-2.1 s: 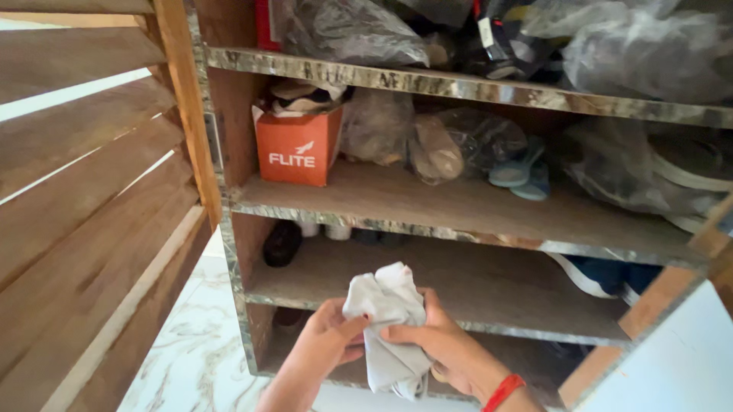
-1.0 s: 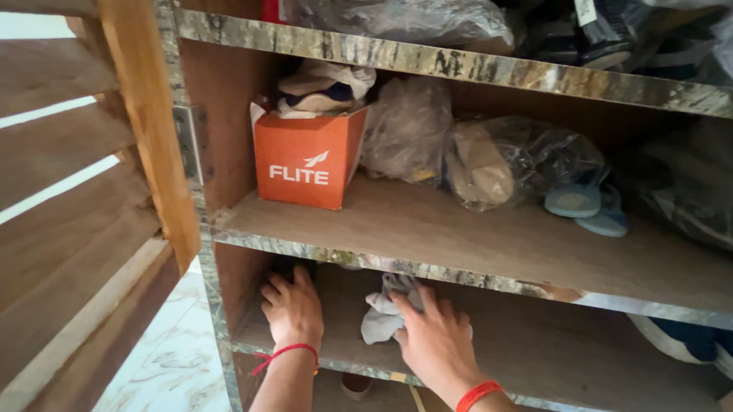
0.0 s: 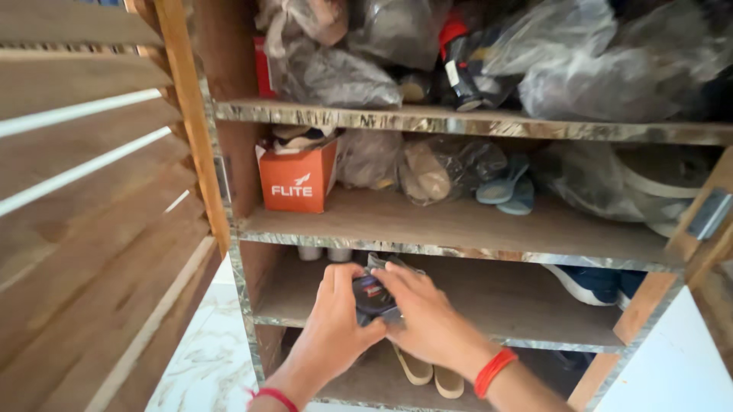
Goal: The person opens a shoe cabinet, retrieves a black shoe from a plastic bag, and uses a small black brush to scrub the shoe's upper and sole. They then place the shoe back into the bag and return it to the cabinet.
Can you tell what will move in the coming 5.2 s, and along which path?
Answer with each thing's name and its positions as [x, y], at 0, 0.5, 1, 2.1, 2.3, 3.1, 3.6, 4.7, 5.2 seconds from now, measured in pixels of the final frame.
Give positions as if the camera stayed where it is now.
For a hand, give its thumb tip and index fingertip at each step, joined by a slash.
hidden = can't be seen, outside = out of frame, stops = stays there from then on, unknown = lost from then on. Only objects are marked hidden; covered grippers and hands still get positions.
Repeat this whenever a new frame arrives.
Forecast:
black shoe shine sponge: [373, 293] [426, 283] [386, 277] [458, 321] [471, 335] [480, 337] [475, 318] [449, 210] [441, 216]
black oval sponge cover: [376, 311] [419, 316] [378, 311] [433, 354] [443, 368] [464, 375] [409, 349] [390, 222] [381, 225]
left hand: [379, 322]/[359, 273] [401, 315]/[395, 235] [350, 319]/[357, 236] [432, 362]/[410, 277] [439, 371]/[416, 294] [392, 312]/[436, 292] [350, 303]/[400, 279] [375, 204]/[371, 233] [377, 217]/[339, 238]
right hand: [387, 325]/[379, 269] [450, 323]/[409, 239] [470, 326]/[424, 236] [456, 376]/[436, 281] [474, 387]/[448, 289] [462, 355]/[445, 316] [482, 287]/[440, 294] [449, 195]/[444, 207] [440, 204]/[432, 208]

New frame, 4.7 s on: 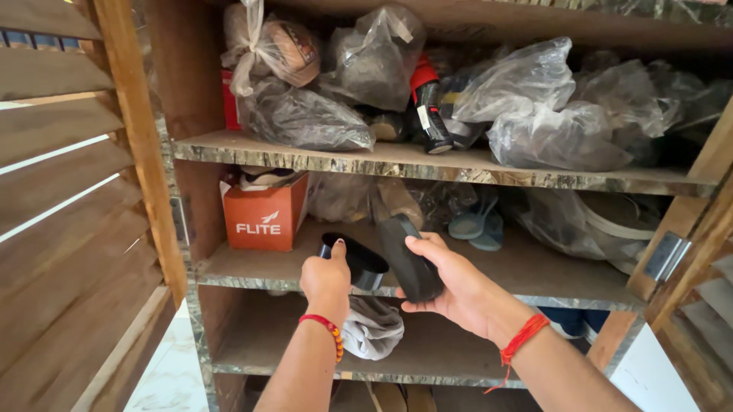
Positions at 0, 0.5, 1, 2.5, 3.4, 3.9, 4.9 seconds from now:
black shoe shine sponge: [409, 259] [401, 263] [403, 253] outside outside outside outside
brown Khadim shoe box: outside outside outside outside outside [486, 81] [485, 56]
left hand: [343, 240]/[339, 268] [345, 251]/[306, 272] [357, 238]/[319, 256] outside outside outside outside
right hand: [411, 239]/[407, 250] [403, 247]/[396, 249] [409, 234]/[396, 235] outside outside outside outside

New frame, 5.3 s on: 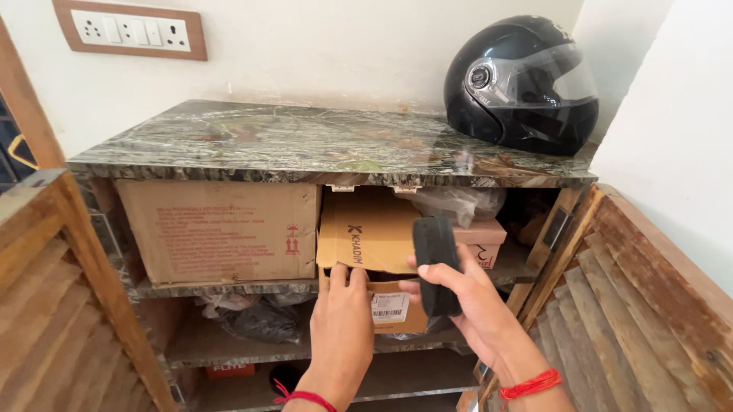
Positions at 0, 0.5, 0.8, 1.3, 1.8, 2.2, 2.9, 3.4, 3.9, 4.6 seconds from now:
black shoe shine sponge: [436, 265] [474, 275] [462, 301] [471, 300] [496, 318] [519, 325] [482, 324] [498, 288] [488, 277] [501, 296]
brown Khadim shoe box: [372, 263] [381, 284] [384, 293] [384, 288] [384, 294] [385, 300] [383, 302] [396, 269] [399, 248] [403, 245]
left hand: [365, 304]/[360, 279] [368, 328]/[365, 317] [373, 346]/[366, 326] [345, 301]/[288, 276] [349, 322]/[329, 308] [361, 333]/[334, 320] [318, 291]/[338, 309] [349, 257]/[345, 292] [345, 258]/[321, 300] [407, 235]/[381, 274]
right hand: [427, 264]/[428, 247] [474, 269]/[446, 267] [465, 298]/[440, 282] [473, 292]/[456, 272] [502, 305]/[473, 290] [534, 311]/[494, 294] [486, 314]/[467, 300] [501, 272]/[487, 261] [493, 267]/[475, 262] [506, 287]/[489, 277]

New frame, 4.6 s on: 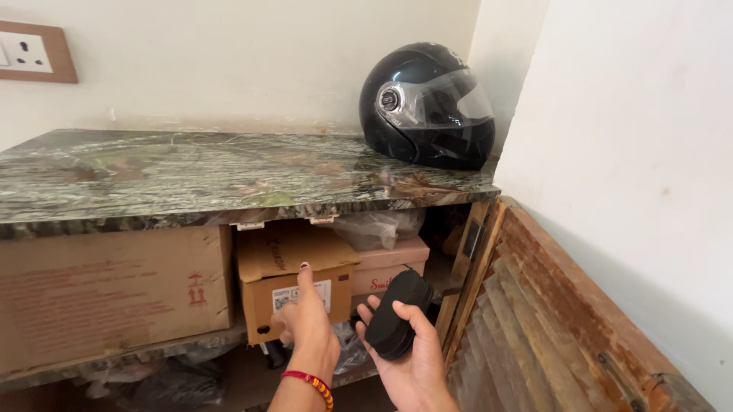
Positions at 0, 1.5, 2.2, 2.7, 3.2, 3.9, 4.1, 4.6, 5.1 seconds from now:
black shoe shine sponge: [399, 314] [454, 330] [458, 306] [450, 298] [443, 292] [446, 252] [435, 262] [441, 284] [445, 318]
whitish translucent plastic bag with shoes: [380, 229] [367, 234] [379, 259] [384, 255] [394, 246] [387, 241] [383, 240] [388, 250] [404, 236]
left hand: [303, 267]/[285, 311] [362, 248]/[365, 245] [350, 309]/[354, 322] [346, 276]/[370, 291] [391, 259]/[383, 267] [406, 256]/[397, 259] [400, 251]/[383, 249] [381, 282]/[384, 274] [362, 323]/[360, 307]
right hand: [400, 305]/[388, 296] [451, 323]/[451, 311] [458, 295]/[444, 287] [449, 290]/[443, 281] [441, 286]/[435, 281] [443, 248]/[437, 241] [433, 262]/[432, 252] [437, 281]/[430, 272] [438, 316]/[431, 300]

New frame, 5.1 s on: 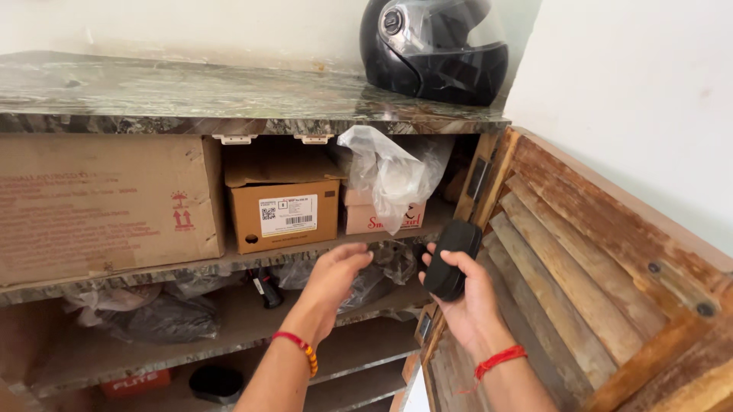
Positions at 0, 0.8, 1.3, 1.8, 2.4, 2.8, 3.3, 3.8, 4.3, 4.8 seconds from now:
black shoe shine sponge: [452, 260] [452, 336] [441, 343] [448, 311] [447, 306] [440, 296] [444, 311] [459, 306] [453, 309] [459, 320]
clear bag of sandals and cream shoes: [395, 261] [395, 261] [395, 261] [403, 256] [397, 264] [394, 268] [401, 276] [403, 296] [413, 291] [408, 299]
left hand: [368, 258]/[365, 248] [381, 337]/[365, 310] [400, 348]/[385, 323] [416, 305]/[419, 267] [393, 306]/[394, 303] [387, 329]/[389, 322] [401, 344]/[396, 346] [396, 332]/[375, 318] [407, 299]/[393, 283] [401, 338]/[393, 319]
right hand: [447, 255]/[439, 244] [448, 332]/[442, 318] [441, 338]/[437, 326] [446, 304]/[438, 294] [444, 303]/[443, 289] [439, 293]/[435, 280] [444, 307]/[440, 296] [456, 303]/[450, 290] [447, 306]/[451, 294] [453, 318]/[458, 310]

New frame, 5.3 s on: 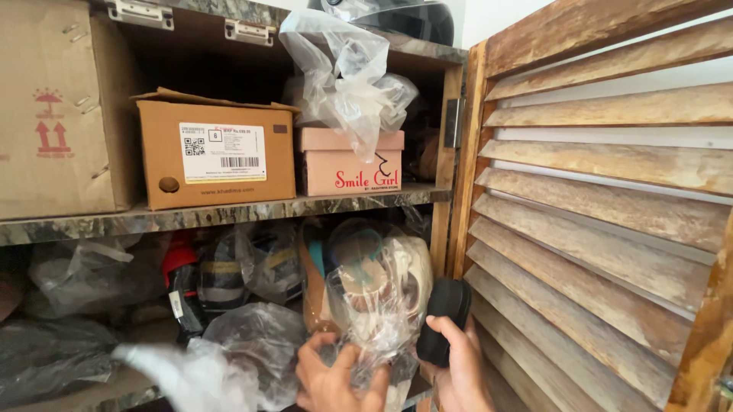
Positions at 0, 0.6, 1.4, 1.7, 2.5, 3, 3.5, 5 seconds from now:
black shoe shine sponge: [443, 322] [445, 311] [443, 316] [449, 351] outside outside outside [352, 380]
clear bag of sandals and cream shoes: [366, 292] [363, 299] [356, 299] [358, 316] outside outside outside [276, 407]
left hand: [385, 376]/[361, 354] [347, 364]/[337, 361] [330, 316]/[292, 328] [324, 350]/[296, 350] outside outside outside [270, 405]/outside
right hand: [433, 319]/[440, 302] [440, 306]/[429, 290] [444, 310]/[437, 287] [448, 347]/[445, 313] outside outside outside [349, 367]/[340, 365]

